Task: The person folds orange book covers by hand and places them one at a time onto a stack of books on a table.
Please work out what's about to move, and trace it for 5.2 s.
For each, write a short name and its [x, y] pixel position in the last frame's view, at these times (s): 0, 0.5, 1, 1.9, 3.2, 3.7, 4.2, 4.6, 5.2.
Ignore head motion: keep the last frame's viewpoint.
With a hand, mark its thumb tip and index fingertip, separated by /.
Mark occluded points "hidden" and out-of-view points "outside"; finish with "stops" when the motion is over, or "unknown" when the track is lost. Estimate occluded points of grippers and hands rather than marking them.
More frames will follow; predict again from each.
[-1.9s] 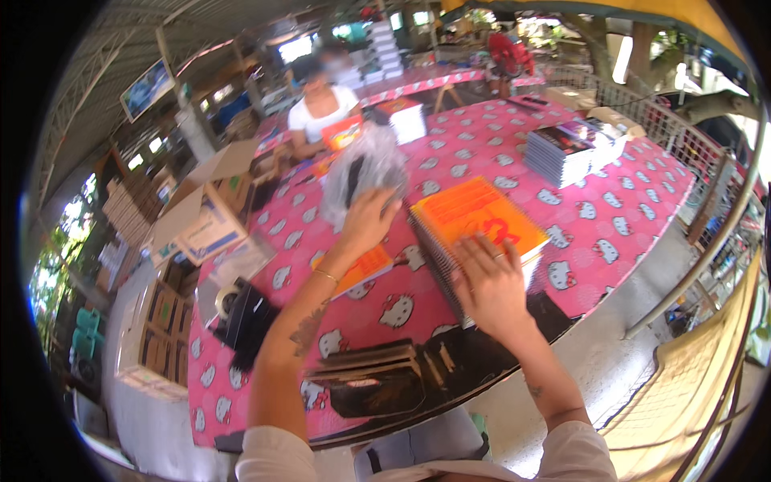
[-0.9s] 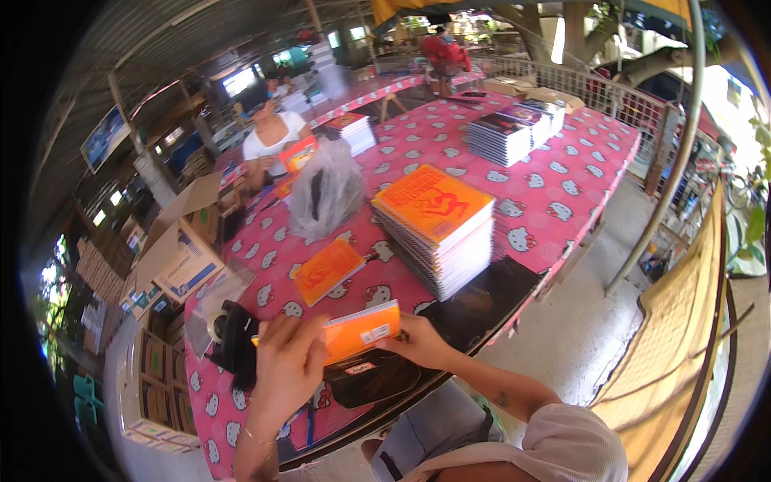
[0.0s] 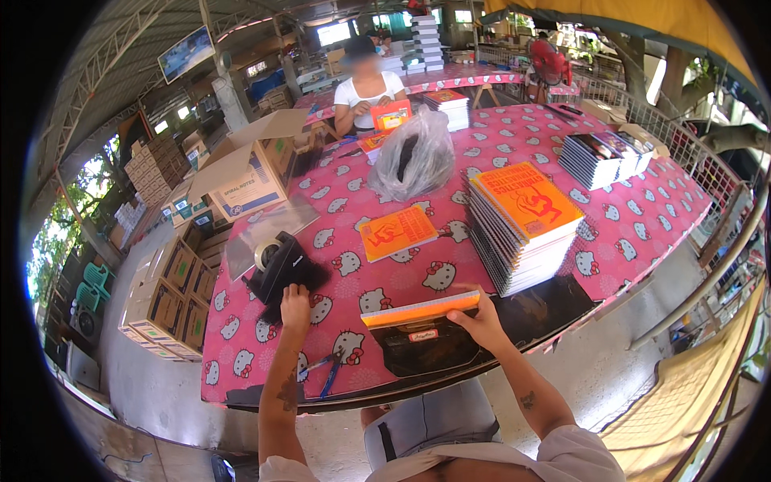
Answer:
black spiral binding coil: [298, 287] [337, 300] [353, 322] [353, 322] [353, 318] [352, 317] [357, 315] [360, 312] [369, 312]
left hand: [306, 294]/[300, 288] [343, 299]/[335, 283] [361, 327]/[362, 315] [363, 319]/[360, 317] [364, 324]/[357, 311] [363, 321]/[357, 310] [374, 317]/[370, 310] [390, 320]/[372, 290] [409, 328]/[379, 293]
right hand: [445, 315]/[454, 287] [382, 319]/[378, 306] [379, 316]/[383, 313] [378, 319]/[381, 315] [375, 313]/[372, 307] [374, 316]/[378, 310] [408, 314]/[400, 303] [418, 312]/[413, 302] [417, 313]/[412, 303]

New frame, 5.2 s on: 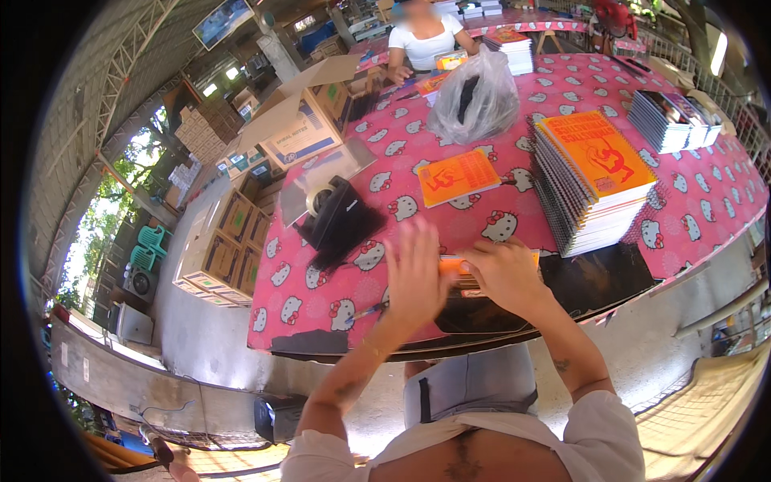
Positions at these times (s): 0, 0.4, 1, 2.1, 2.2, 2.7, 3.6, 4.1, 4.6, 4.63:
orange gymnastics notebook: [475, 266] [473, 268] [466, 267] [453, 273] [455, 273] [458, 271] [440, 272] [437, 272] [444, 271] [444, 271]
black spiral binding coil: [416, 264] [424, 264] [429, 261] [421, 267] [429, 269] [446, 265] [428, 263] [439, 262] stops
left hand: [458, 283]/[427, 243] [462, 293]/[446, 254] [475, 273]/[452, 224] [475, 293]/[462, 262] [472, 295]/[455, 272] [467, 278]/[463, 265] [488, 288]/[461, 239] [492, 299]/[473, 252] [483, 272]/[465, 265] [482, 268]/[467, 262]
right hand: [467, 267]/[462, 256] [467, 269]/[464, 245] [486, 274]/[486, 262] [483, 282]/[478, 266] [486, 280]/[481, 265] [481, 282]/[476, 265] [481, 277]/[480, 265] [481, 278]/[481, 270] [494, 270]/[492, 259] [496, 269]/[494, 258]

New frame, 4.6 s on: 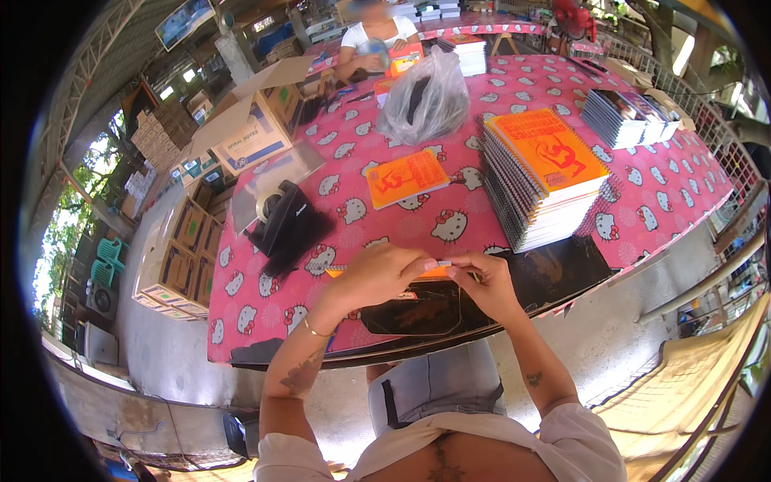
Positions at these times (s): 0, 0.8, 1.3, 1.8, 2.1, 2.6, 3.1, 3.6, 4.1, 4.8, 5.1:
orange gymnastics notebook: [395, 272] [391, 272] [396, 273] [546, 144] stops
orange gymnastics notebook: [407, 177] [407, 177] [407, 177] [407, 177] [409, 175] [415, 205] [412, 248] [433, 260] [421, 266] [428, 263] [427, 263]
black spiral binding coil: [392, 265] [391, 263] [399, 265] [512, 150] stops
black spiral binding coil: hidden hidden hidden hidden hidden hidden hidden hidden [301, 254] [349, 283] [349, 281]
left hand: [435, 267]/[419, 263] [433, 266]/[429, 259] [414, 262]/[413, 251] [513, 178]/[540, 169] [447, 168]/[452, 158] [404, 184]/[411, 169] [397, 253]/[408, 231] [356, 270]/[350, 261] [319, 253]/[314, 249] [358, 284]/[354, 272] [357, 279]/[352, 269]
right hand: [448, 268]/[446, 258] [452, 259]/[448, 251] [448, 259]/[462, 246] [589, 183]/[594, 165] [639, 208]/[649, 190] [469, 247]/[488, 209] [440, 269]/[447, 248] [456, 272]/[467, 247] [444, 267]/[455, 236] [376, 270]/[380, 265] [376, 269]/[381, 265]

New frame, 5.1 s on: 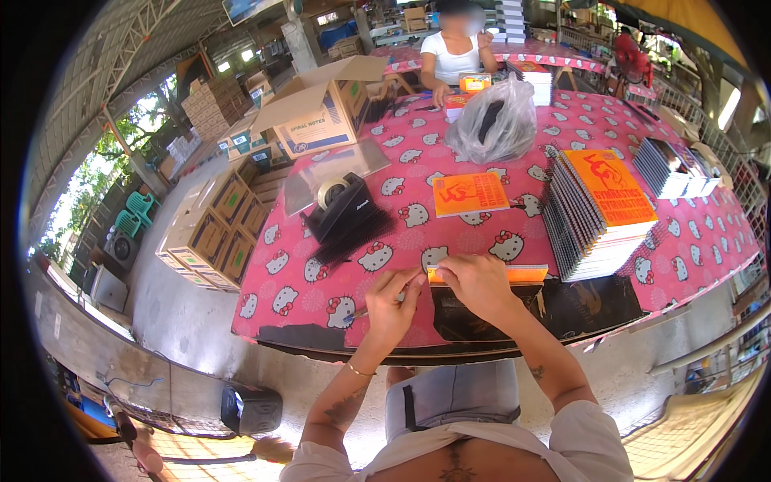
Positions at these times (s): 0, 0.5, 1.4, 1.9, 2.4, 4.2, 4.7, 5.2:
orange gymnastics notebook: [488, 276] [491, 276] [494, 277] [485, 280] [490, 278] [459, 279] stops
black spiral binding coil: [413, 280] [419, 272] [421, 267] [414, 271] [428, 269] [446, 273] [452, 274] [452, 275]
left hand: [421, 279]/[419, 268] [430, 277]/[430, 263] [459, 304]/[432, 262] [461, 280]/[445, 231] [479, 304]/[475, 253] [502, 305]/[491, 256] [505, 281]/[502, 265] [500, 285]/[492, 280]
right hand: [442, 272]/[446, 270] [445, 277]/[444, 271] [476, 282]/[468, 269] [488, 282]/[478, 268] [492, 284]/[490, 255] [503, 295]/[498, 281] [513, 287]/[511, 282] [513, 282]/[521, 275]

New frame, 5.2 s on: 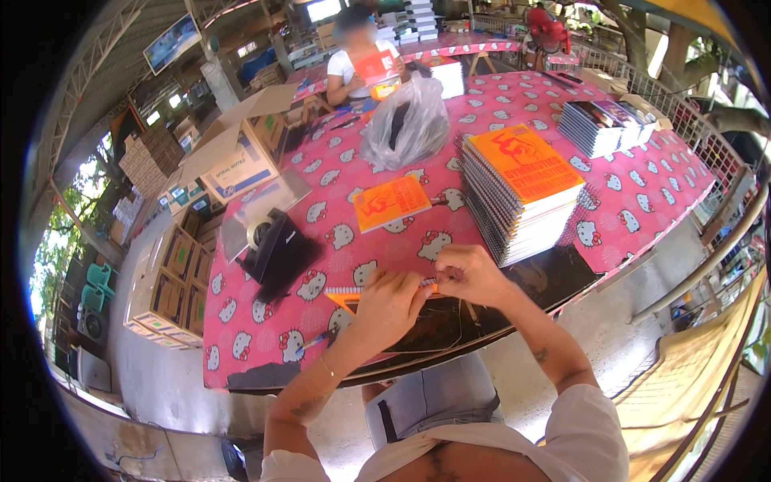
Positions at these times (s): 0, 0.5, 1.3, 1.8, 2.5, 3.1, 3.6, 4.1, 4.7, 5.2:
orange gymnastics notebook: [383, 295] [522, 143] [524, 163] stops
orange gymnastics notebook: [390, 202] [390, 202] [397, 222] [401, 242] [402, 232] [400, 284] [426, 288] [418, 289] [411, 288] [411, 291]
black spiral binding coil: [383, 288] [556, 109] [493, 173] stops
black spiral binding coil: hidden hidden hidden hidden hidden hidden hidden [292, 258] [340, 309] [344, 306]
left hand: [426, 289]/[417, 285] [509, 109]/[501, 64] [394, 230]/[387, 202] [407, 248]/[379, 215] [393, 276]/[391, 249] [374, 303]/[358, 259] [336, 289]/[331, 279] [308, 260]/[300, 258] [349, 308]/[347, 300] [348, 300]/[343, 290]
right hand: [438, 282]/[444, 275] [554, 166]/[550, 121] [427, 298]/[421, 262] [416, 308]/[411, 284] [460, 233]/[443, 219] [445, 298]/[444, 278] [444, 295]/[458, 258] [441, 292]/[456, 256] [368, 299]/[369, 292] [371, 303]/[369, 295]

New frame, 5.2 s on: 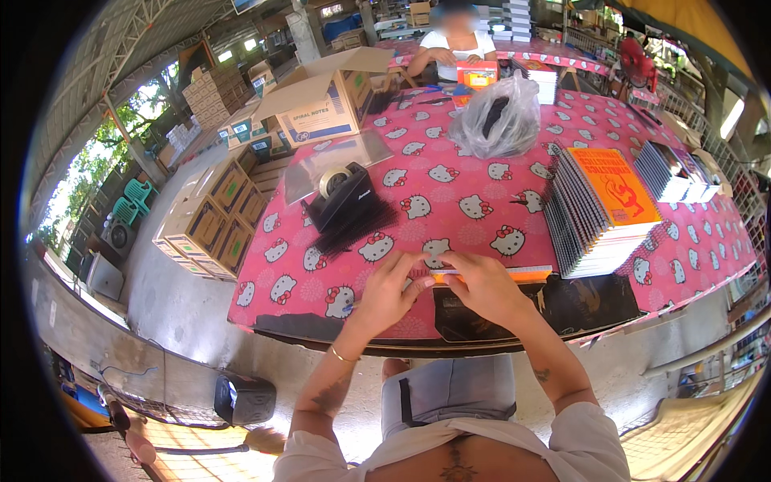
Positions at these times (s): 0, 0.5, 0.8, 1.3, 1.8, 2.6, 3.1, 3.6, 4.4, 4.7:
orange gymnastics notebook: [492, 276] [491, 275] [491, 273] [489, 274] [482, 282] [474, 278] [477, 275] [455, 281] stops
black spiral binding coil: [416, 275] [418, 270] [419, 270] [422, 267] [413, 282] [442, 270] [456, 266] [453, 275] [457, 274] [461, 274]
left hand: [422, 270]/[420, 259] [438, 273]/[431, 263] [451, 281]/[436, 254] [442, 277]/[434, 262] [463, 305]/[442, 257] [480, 324]/[475, 282] [480, 291]/[474, 254] [487, 313]/[474, 272] [496, 285]/[497, 268] [505, 286]/[501, 277]
right hand: [446, 278]/[446, 270] [465, 275]/[456, 265] [464, 272]/[457, 264] [468, 279]/[459, 264] [491, 275]/[481, 260] [486, 279]/[480, 246] [503, 285]/[501, 273] [493, 286]/[490, 274] [494, 297]/[492, 284] [527, 285]/[520, 275]

